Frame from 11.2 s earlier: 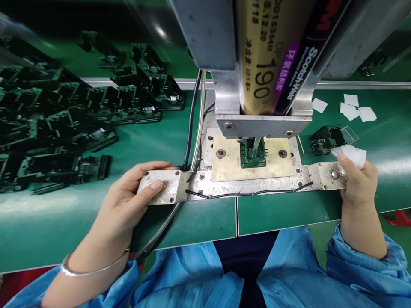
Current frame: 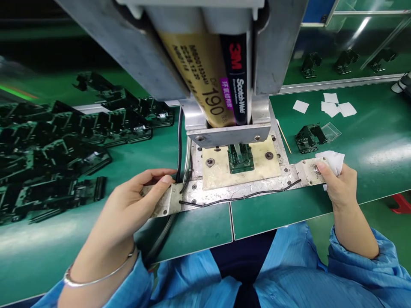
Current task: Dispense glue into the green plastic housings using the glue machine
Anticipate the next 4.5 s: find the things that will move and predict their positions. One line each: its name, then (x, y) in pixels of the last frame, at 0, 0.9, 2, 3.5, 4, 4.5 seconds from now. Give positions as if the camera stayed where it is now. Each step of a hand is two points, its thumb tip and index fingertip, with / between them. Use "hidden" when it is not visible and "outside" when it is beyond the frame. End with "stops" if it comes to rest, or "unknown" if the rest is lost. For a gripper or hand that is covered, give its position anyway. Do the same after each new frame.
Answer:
white wiping cloth: (332, 162) (332, 162) (333, 163) (322, 166) (324, 164) (326, 164)
left hand: (175, 178)/(174, 176) (175, 179)/(174, 176) (201, 182)/(185, 150) unknown
right hand: (317, 162)/(318, 168) (317, 162)/(318, 166) (318, 163)/(322, 169) (310, 166)/(308, 181) (311, 167)/(310, 179) (315, 164)/(311, 169)

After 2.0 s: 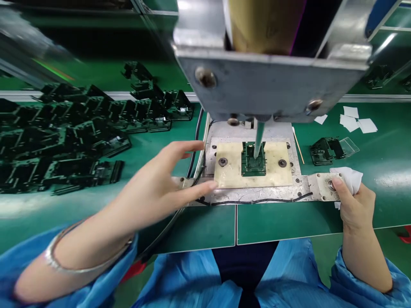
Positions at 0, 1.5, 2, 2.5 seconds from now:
white wiping cloth: (348, 180) (336, 182) (338, 179) (341, 179)
right hand: (332, 178)/(334, 184) (324, 180)/(318, 195) (324, 180)/(321, 193) (329, 178)/(323, 183)

